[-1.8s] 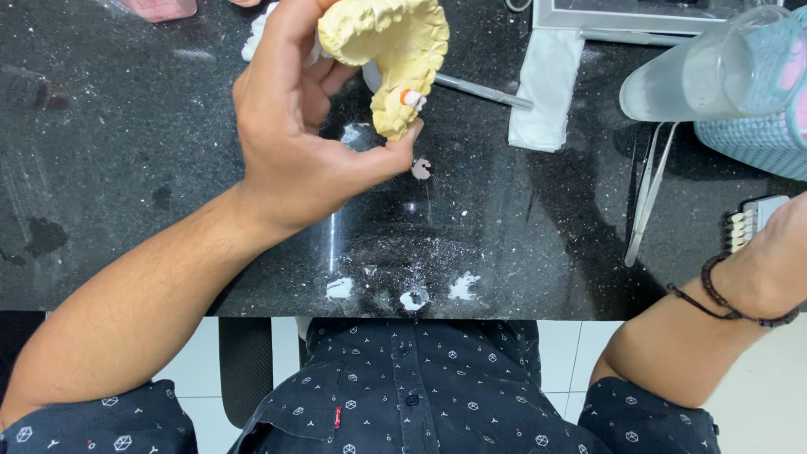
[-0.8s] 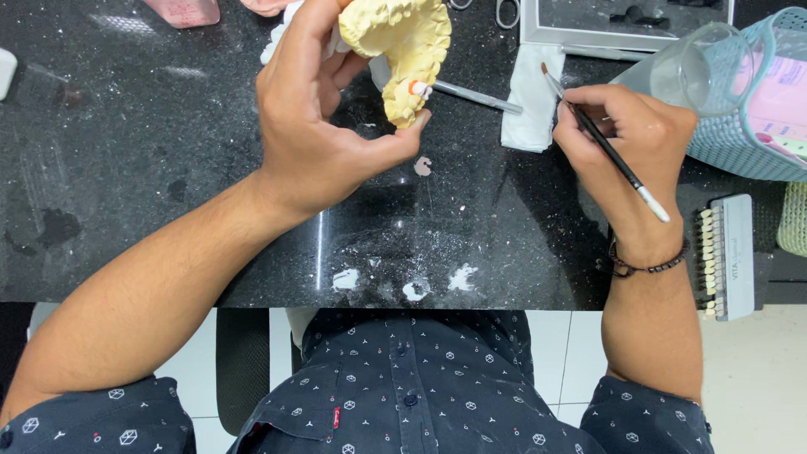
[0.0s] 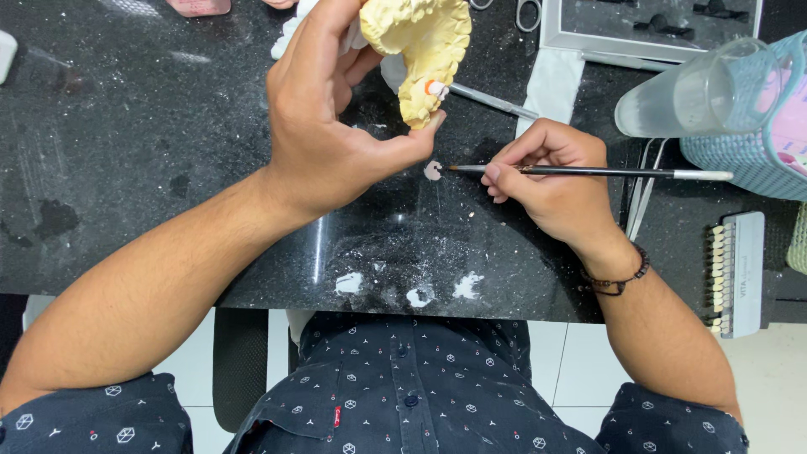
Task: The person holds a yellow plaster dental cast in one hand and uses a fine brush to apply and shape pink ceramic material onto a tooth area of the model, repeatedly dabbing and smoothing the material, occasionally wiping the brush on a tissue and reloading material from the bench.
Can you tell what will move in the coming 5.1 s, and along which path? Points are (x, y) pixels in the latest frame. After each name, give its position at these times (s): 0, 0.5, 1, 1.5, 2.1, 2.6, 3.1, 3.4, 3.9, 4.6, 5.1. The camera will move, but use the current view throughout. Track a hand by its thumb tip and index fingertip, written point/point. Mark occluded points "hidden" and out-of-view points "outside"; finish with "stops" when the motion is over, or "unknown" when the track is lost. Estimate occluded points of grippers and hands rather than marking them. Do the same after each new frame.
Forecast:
yellow plaster dental cast: (429, 48) (435, 55) (434, 56) (435, 57) (435, 56) (463, 117) (468, 122) (468, 123) (467, 125) (475, 137) (474, 137)
fine black brush with white end: (588, 172) (579, 173) (576, 169) (575, 174) (579, 167) (632, 212) (615, 215) (612, 220) (593, 234) (617, 244) (611, 250)
large crumpled white tissue: (392, 72) (397, 77) (397, 78) (397, 79) (398, 77) (445, 40) (450, 49) (450, 49) (447, 51) (459, 63) (459, 64)
left hand: (438, 112)/(386, 6) (441, 119)/(395, 16) (440, 119)/(393, 15) (441, 119)/(394, 17) (442, 119)/(396, 14) (457, 160)/(454, 75) (459, 169)/(462, 87) (458, 170)/(463, 89) (453, 176)/(462, 90) (463, 189)/(473, 93) (460, 186)/(473, 90)
right hand: (495, 164)/(509, 165) (484, 167)/(498, 168) (488, 165)/(497, 165) (483, 169)/(494, 166) (494, 165)/(506, 164) (554, 183)/(564, 169) (514, 183)/(529, 170) (514, 186)/(531, 172) (513, 196)/(519, 184) (514, 193)/(537, 188) (509, 195)/(534, 192)

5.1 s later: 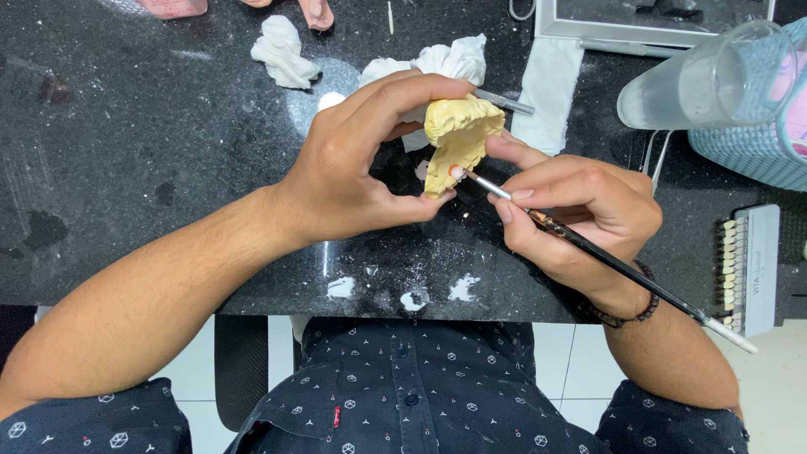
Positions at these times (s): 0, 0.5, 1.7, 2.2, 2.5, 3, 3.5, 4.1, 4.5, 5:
yellow plaster dental cast: (460, 140) (461, 142) (462, 141) (475, 165) (475, 166) (476, 168) (476, 169) (464, 151) (456, 114) (428, 72)
fine black brush with white end: (605, 257) (604, 259) (607, 265) (616, 259) (620, 257) (618, 260) (618, 264) (666, 258) (742, 165) outside
large crumpled white tissue: (441, 63) (442, 66) (443, 64) (447, 82) (448, 84) (449, 85) (449, 87) (444, 77) (440, 38) outside
left hand: (448, 190)/(455, 92) (448, 190)/(463, 92) (450, 193)/(458, 95) (430, 186)/(478, 139) (432, 181)/(481, 139) (431, 185)/(480, 141) (433, 183)/(479, 145) (438, 187)/(469, 121) (452, 183)/(437, 65) (439, 151)/(396, 22)
right hand: (500, 199)/(525, 196) (494, 201)/(521, 197) (498, 205)/(528, 200) (495, 194)/(523, 194) (498, 193)/(522, 195) (498, 194)/(524, 200) (497, 199)/(522, 201) (582, 179)/(616, 180) unknown

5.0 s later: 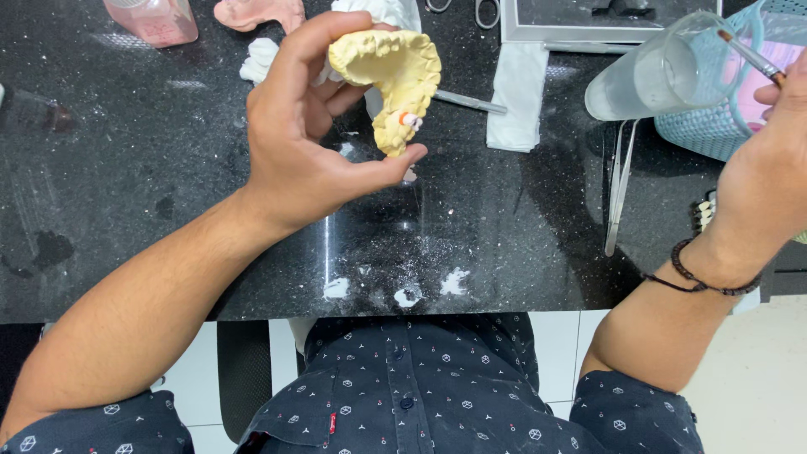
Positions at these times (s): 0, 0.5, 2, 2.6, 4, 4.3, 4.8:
yellow plaster dental cast: (398, 82) (388, 75) (443, 156) (449, 170) (440, 159) (445, 168) (452, 173)
fine black brush with white end: (762, 64) (580, 153) (573, 245) (580, 248) (573, 257) (574, 259) (579, 261)
large crumpled white tissue: (385, 14) (380, 18) (415, 90) (421, 98) (417, 93) (420, 99) (424, 103)
left hand: (416, 154)/(365, 40) (411, 142)/(352, 36) (419, 189)/(441, 129) (421, 181)/(456, 147) (436, 201)/(439, 122) (425, 196)/(451, 136) (426, 188)/(462, 148)
right hand: outside/(773, 70) (545, 117)/(549, 107) (477, 201)/(497, 198) (480, 201)/(503, 197) (480, 211)/(500, 203) stops

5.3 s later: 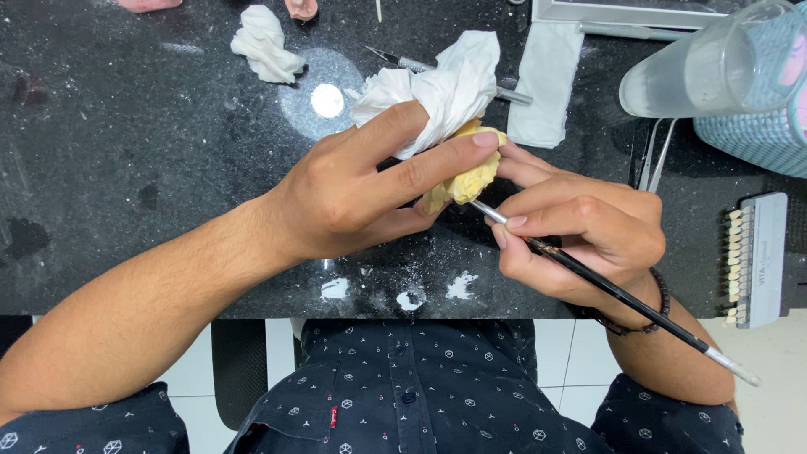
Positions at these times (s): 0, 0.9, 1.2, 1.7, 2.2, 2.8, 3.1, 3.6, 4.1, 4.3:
left hand: (435, 187)/(481, 154) (438, 196)/(487, 152) (439, 194)/(487, 153) (434, 196)/(481, 156) (435, 191)/(484, 158) (437, 189)/(482, 161) (438, 188)/(482, 164) (439, 190)/(491, 171) (442, 189)/(487, 169) (436, 189)/(476, 163)

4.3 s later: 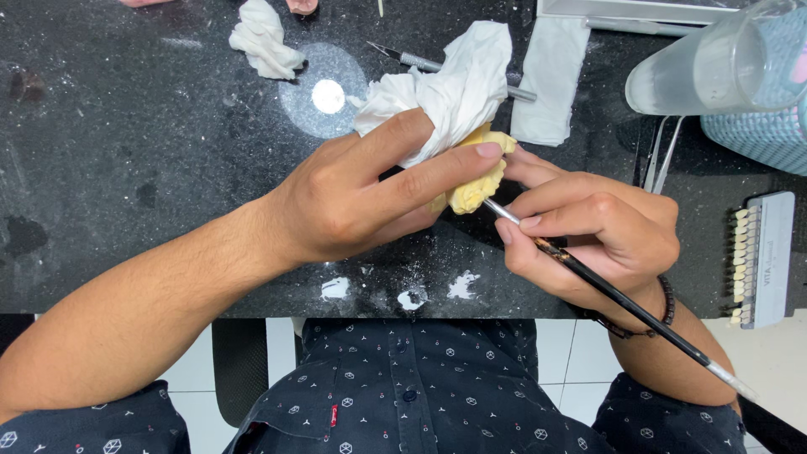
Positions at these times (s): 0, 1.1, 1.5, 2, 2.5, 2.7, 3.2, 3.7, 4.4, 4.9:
yellow plaster dental cast: (478, 182) (472, 164) (477, 164) (427, 129) (361, 72) (333, 57) (312, 45) (314, 50) (419, 124) (421, 155)
fine black brush with white end: (612, 291) (657, 275) (653, 280) (648, 259) (596, 254) (579, 255) (560, 258) (557, 266) (587, 269) (565, 282)
large crumpled white tissue: (450, 92) (490, 97) (498, 109) (492, 122) (446, 100) (425, 87) (406, 76) (405, 78) (442, 65) (436, 66)
left hand: (439, 187)/(481, 162) (444, 235)/(472, 97) (432, 244)/(466, 82) (346, 53)/(463, 65) outside/(414, 10) outside outside outside (435, 195)/(419, 27) (428, 174)/(424, 109)
right hand: (497, 219)/(531, 216) (586, 216)/(624, 209) (564, 223)/(599, 211) (561, 196)/(591, 185) (515, 178)/(544, 174) (502, 180)/(531, 177) (484, 188)/(510, 186) (485, 196)/(510, 194) (480, 203)/(499, 194) (460, 218)/(474, 211)

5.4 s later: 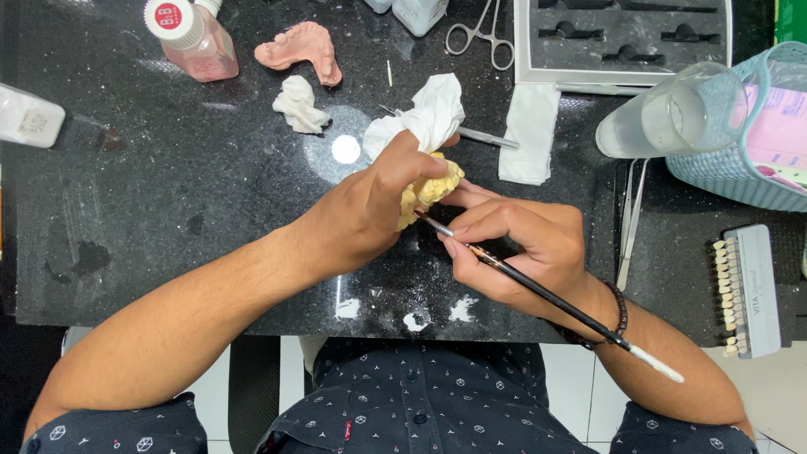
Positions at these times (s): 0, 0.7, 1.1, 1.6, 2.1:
fine black brush with white end: (545, 294) (534, 302) (532, 304) (534, 301) (559, 291)
left hand: (422, 200)/(435, 161) (431, 202)/(426, 156) (431, 201)/(427, 158) (425, 201)/(428, 159) (438, 211)/(419, 165)

